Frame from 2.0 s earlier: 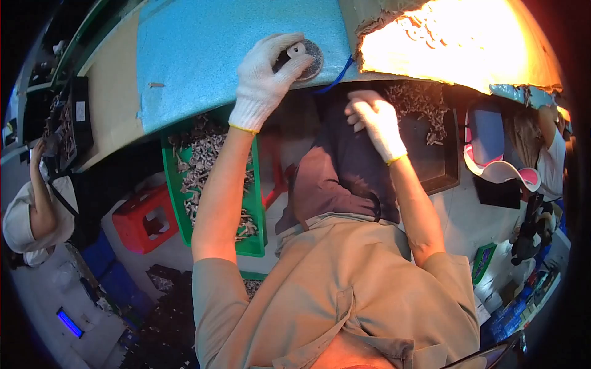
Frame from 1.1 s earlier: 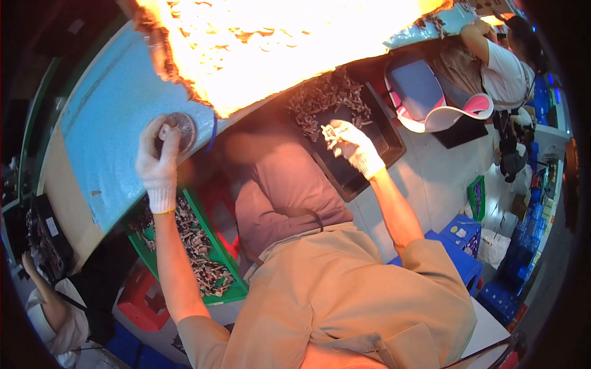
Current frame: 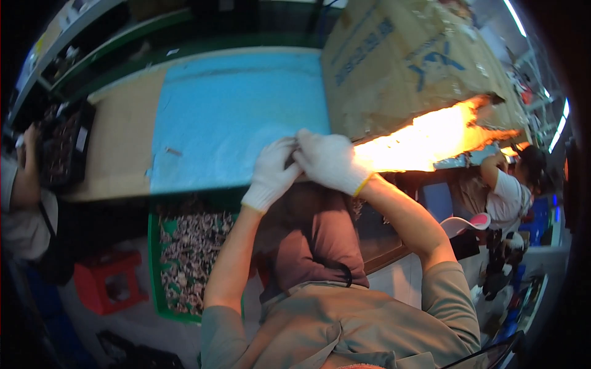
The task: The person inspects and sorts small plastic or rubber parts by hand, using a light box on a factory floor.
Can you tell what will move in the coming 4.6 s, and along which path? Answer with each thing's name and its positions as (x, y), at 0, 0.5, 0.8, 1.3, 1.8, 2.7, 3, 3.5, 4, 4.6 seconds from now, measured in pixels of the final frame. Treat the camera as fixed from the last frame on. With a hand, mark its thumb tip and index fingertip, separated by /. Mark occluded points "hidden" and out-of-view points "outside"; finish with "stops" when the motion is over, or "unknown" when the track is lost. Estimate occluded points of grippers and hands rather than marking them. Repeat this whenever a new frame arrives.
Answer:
brown plastic figure part: (307, 139) (306, 133) (304, 130) (302, 200) (287, 216) (266, 257) hidden hidden hidden hidden
left hand: (299, 162)/(296, 144) (292, 135)/(287, 123) (298, 133)/(294, 125) (298, 214)/(292, 199) (289, 241)/(292, 252) (268, 263)/(261, 253) (212, 280)/(193, 273) (291, 161)/(282, 141) (293, 156)/(291, 139) (295, 155)/(291, 139)
right hand: (299, 153)/(308, 145) (300, 169)/(302, 165) (299, 137)/(310, 133) (297, 188)/(296, 191) (289, 227)/(290, 217) (263, 245)/(264, 255) (278, 252)/(274, 245) (386, 127)/(387, 119) (380, 112)/(381, 116) (389, 128)/(387, 115)

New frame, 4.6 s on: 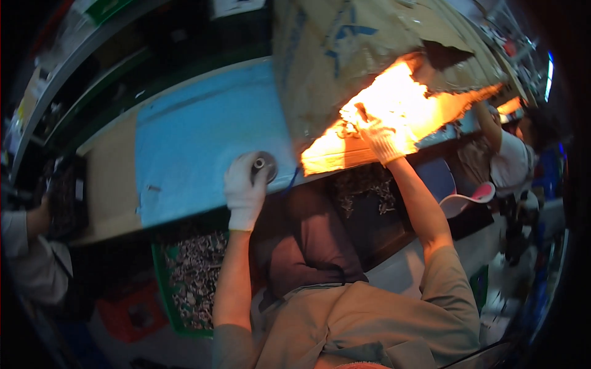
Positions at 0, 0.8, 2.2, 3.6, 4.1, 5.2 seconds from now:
left hand: (265, 169)/(257, 155) (270, 170)/(259, 153) (257, 163)/(250, 152) (261, 175)/(251, 161) (265, 176)/(255, 161) (249, 146)/(250, 135)
right hand: (363, 118)/(358, 106) (344, 144)/(343, 145) (384, 189)/(390, 185) (287, 194)/(285, 174) (280, 183)/(286, 168) (253, 169)/(257, 157)

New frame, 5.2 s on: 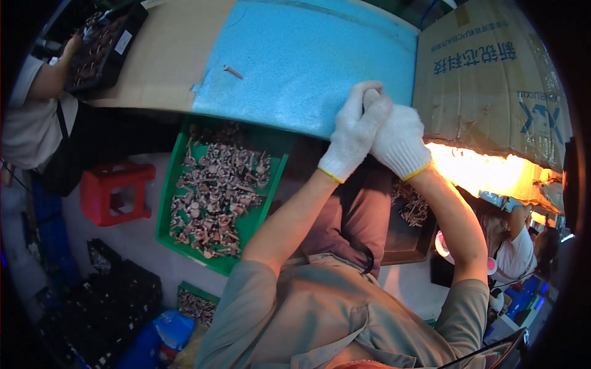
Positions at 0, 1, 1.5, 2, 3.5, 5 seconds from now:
brown plastic figure part: hidden (349, 165) (290, 185) hidden hidden hidden
left hand: (383, 101)/(379, 89) (347, 170)/(345, 146) (283, 192)/(280, 177) (308, 176)/(309, 163) (368, 133)/(357, 107) (366, 126)/(359, 104)
right hand: (360, 122)/(369, 113) (357, 141)/(346, 141) (312, 185)/(316, 169) (446, 134)/(449, 128) (369, 153)/(382, 137) (399, 191)/(402, 178)

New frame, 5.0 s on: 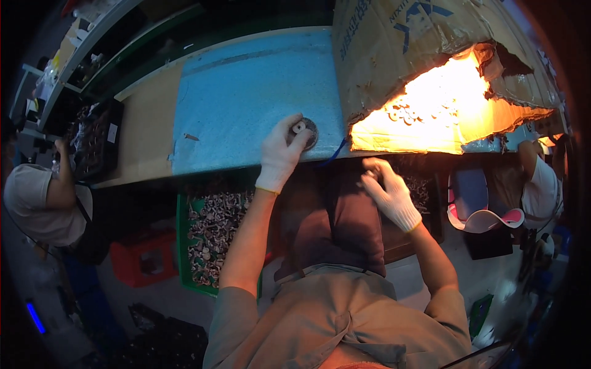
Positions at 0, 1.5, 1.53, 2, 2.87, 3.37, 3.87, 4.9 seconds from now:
left hand: (307, 132)/(297, 116) (309, 105)/(314, 101) (307, 106)/(313, 102) (278, 110)/(285, 101) (216, 229)/(209, 219) (291, 153)/(287, 138) (288, 150)/(284, 135) (288, 147)/(282, 134)
right hand: (366, 179)/(368, 165) (316, 135)/(320, 119) (317, 136)/(320, 119) (294, 116)/(303, 109) (346, 179)/(344, 174) (406, 81)/(399, 77) (402, 85)/(401, 82) (387, 113)/(388, 127)

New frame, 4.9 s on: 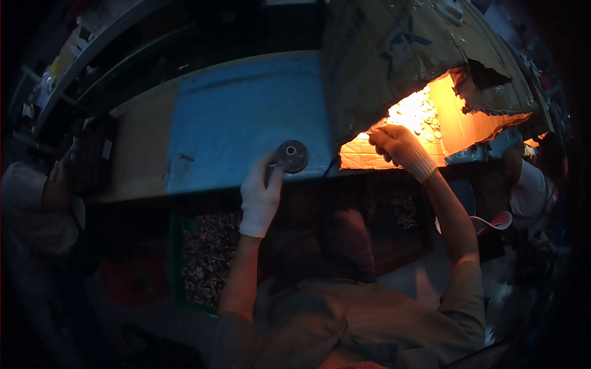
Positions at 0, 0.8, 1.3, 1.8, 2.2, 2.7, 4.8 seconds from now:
small beige plastic disc: hidden hidden hidden (274, 148) (277, 147) (289, 147) hidden
brown plastic figure part: hidden hidden hidden hidden (396, 222) (400, 227) (278, 169)
left hand: (279, 168)/(273, 155) (284, 157)/(283, 137) (280, 147)/(275, 138) (277, 151)/(270, 137) (281, 149)/(273, 137) (293, 150)/(285, 139) (266, 165)/(286, 166)
right hand: (372, 132)/(373, 145) (289, 142)/(290, 164) (403, 216)/(405, 213) (393, 227)/(394, 222) (399, 228)/(397, 221) (393, 229)/(400, 229) (280, 163)/(276, 150)

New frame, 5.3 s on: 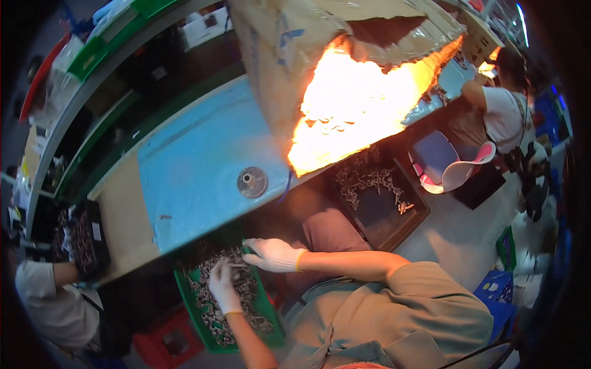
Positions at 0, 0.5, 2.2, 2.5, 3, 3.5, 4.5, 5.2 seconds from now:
small beige plastic disc: hidden hidden (234, 180) (237, 182) (246, 179) hidden hidden hidden
brown plastic figure part: hidden hidden hidden (401, 208) (377, 205) (257, 161) hidden (245, 248)
left hand: (228, 266)/(225, 259) (239, 201)/(224, 190) (237, 180)/(228, 172) (239, 182)/(231, 173) (252, 180)/(242, 171) (258, 179)/(248, 169) (245, 156)/(248, 148) (240, 254)/(233, 247)
right hand: (247, 254)/(248, 244) (327, 102)/(323, 94) (389, 208)/(393, 204) (401, 209)/(405, 204) (374, 208)/(377, 202) (247, 167)/(259, 150) (263, 175)/(259, 159) (247, 244)/(251, 235)

